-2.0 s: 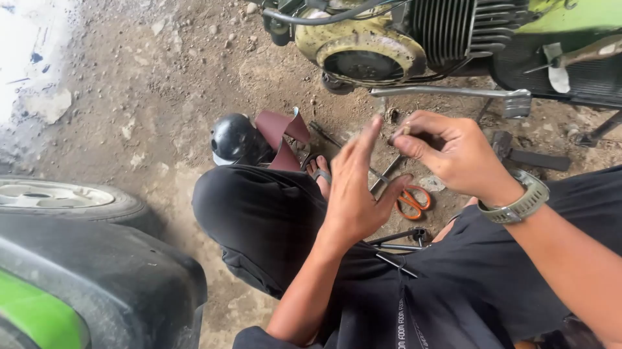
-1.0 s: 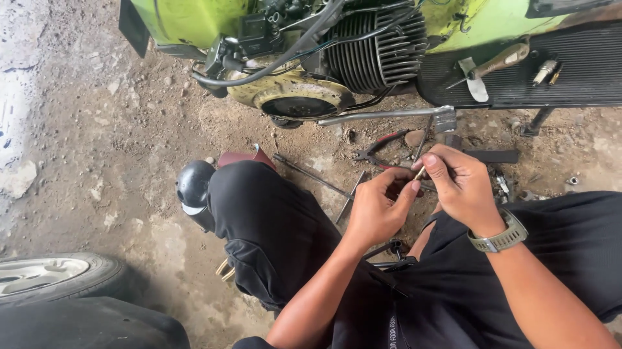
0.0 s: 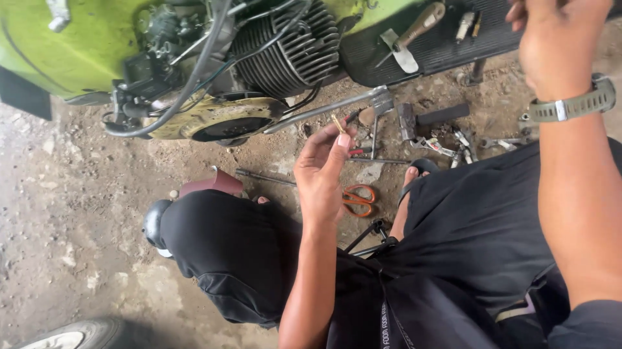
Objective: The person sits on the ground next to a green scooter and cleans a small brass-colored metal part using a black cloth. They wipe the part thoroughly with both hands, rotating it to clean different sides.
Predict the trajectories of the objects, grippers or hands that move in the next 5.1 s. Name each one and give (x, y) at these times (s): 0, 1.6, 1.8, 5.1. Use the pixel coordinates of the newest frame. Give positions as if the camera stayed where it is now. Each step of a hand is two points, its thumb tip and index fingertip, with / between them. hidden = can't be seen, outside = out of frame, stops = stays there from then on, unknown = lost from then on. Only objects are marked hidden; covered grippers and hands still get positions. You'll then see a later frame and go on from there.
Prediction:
small brass carburetor jet: (339, 125) (328, 149) (323, 147) (223, 181)
left hand: (345, 142)/(342, 127) (332, 159)/(325, 149) (329, 158)/(322, 146) (234, 189)/(221, 176)

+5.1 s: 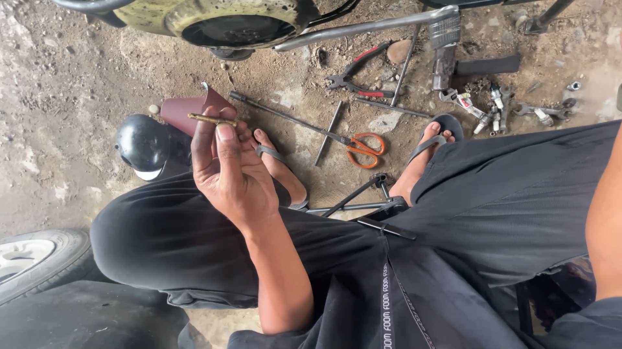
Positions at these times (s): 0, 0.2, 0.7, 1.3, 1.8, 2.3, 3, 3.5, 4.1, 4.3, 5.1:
small brass carburetor jet: (212, 119) (216, 119) (344, 101) (342, 87) (414, 68) (509, 39) (525, 52) (477, 48) (507, 48) (517, 61) (510, 52)
left hand: (225, 131)/(209, 113) (235, 125)/(220, 110) (344, 119)/(346, 103) (344, 109)/(341, 85) (412, 92)/(413, 70) (503, 66)/(503, 47) (520, 75)/(523, 53) (476, 68)/(477, 52) (494, 81)/(498, 61) (509, 83)/(512, 66) (493, 70)/(502, 57)

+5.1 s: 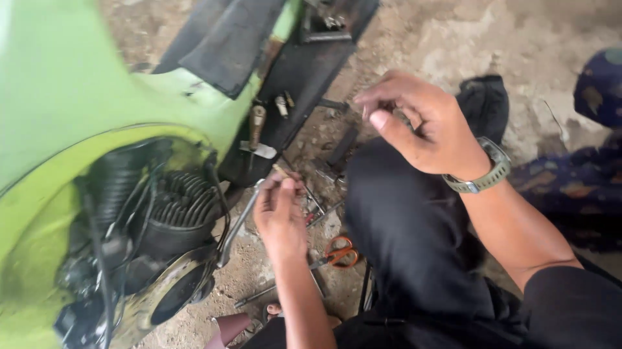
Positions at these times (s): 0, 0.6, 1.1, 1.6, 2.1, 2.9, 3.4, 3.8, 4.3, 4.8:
small brass carburetor jet: (283, 173) (303, 164) (346, 155) (339, 161) (326, 166) (312, 172) (300, 176) (278, 166) (271, 169) (271, 168)
left hand: (287, 185)/(282, 179) (304, 171)/(304, 165) (347, 164)/(346, 158) (342, 170)/(340, 164) (329, 177)/(327, 169) (316, 182)/(314, 173) (304, 184)/(302, 180) (283, 178)/(279, 171) (283, 178)/(275, 167) (278, 178)/(266, 168)
right hand: (381, 117)/(362, 104) (399, 180)/(392, 174) (406, 182)/(398, 177) (403, 182)/(395, 176) (478, 132)/(484, 121) (447, 125)/(449, 113) (390, 128)/(389, 118) (349, 112)/(342, 98) (266, 180)/(256, 171) (269, 179)/(266, 168)

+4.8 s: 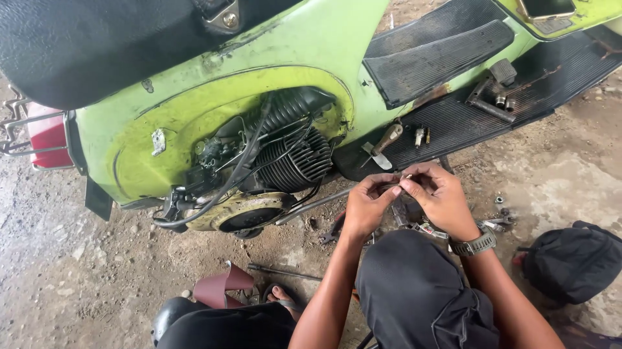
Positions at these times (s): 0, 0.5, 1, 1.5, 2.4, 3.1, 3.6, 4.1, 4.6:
small brass carburetor jet: (405, 179) (407, 179) (403, 171) (399, 173) (351, 191) (359, 176) (358, 180) (370, 190) (353, 189)
left hand: (400, 190)/(394, 178) (403, 190)/(392, 176) (400, 188)/(387, 173) (397, 186)/(387, 175) (326, 184)/(340, 197) (341, 180)/(346, 176) (340, 185)/(343, 182) (350, 193)/(354, 193) (345, 193)/(351, 184)
right hand: (404, 184)/(407, 176) (406, 183)/(407, 180) (403, 179)/(402, 175) (397, 174)/(398, 174) (366, 183)/(364, 190) (376, 167)/(369, 176) (380, 186)/(371, 167) (393, 174)/(383, 182) (373, 190)/(370, 186)

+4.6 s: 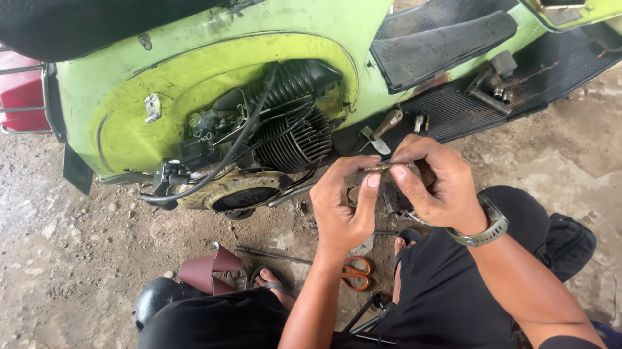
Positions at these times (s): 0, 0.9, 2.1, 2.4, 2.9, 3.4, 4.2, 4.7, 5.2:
small brass carburetor jet: (377, 168) (389, 166) (387, 174) (388, 176) (389, 173) (395, 171) (377, 170) (388, 166) (414, 169)
left hand: (371, 171)/(376, 163) (379, 167)/(383, 179) (375, 178)/(373, 174) (379, 179)/(377, 175) (377, 179)/(375, 175) (385, 174)/(387, 166) (374, 175)/(374, 170) (383, 172)/(386, 168) (419, 178)/(412, 161)
right hand: (398, 170)/(392, 166) (402, 166)/(384, 169) (415, 177)/(403, 160) (407, 176)/(407, 168) (409, 171)/(400, 168) (403, 168)/(401, 170) (386, 164)/(384, 165) (396, 164)/(395, 166) (440, 168)/(429, 149)

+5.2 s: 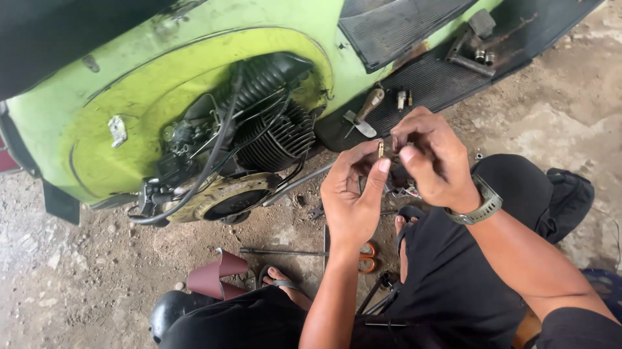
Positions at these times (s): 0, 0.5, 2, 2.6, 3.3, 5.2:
small brass carburetor jet: (381, 151) (403, 159) (414, 156) (320, 166) (286, 181) (379, 184)
left hand: (387, 161)/(378, 144) (383, 158)/(382, 154) (403, 165)/(401, 152) (316, 165)/(312, 158) (276, 184)/(274, 177) (376, 186)/(375, 177)
right hand: (405, 148)/(393, 129) (398, 166)/(408, 151) (415, 160)/(422, 151) (534, 83)/(526, 69) (506, 87)/(508, 77) (509, 163)/(527, 173)

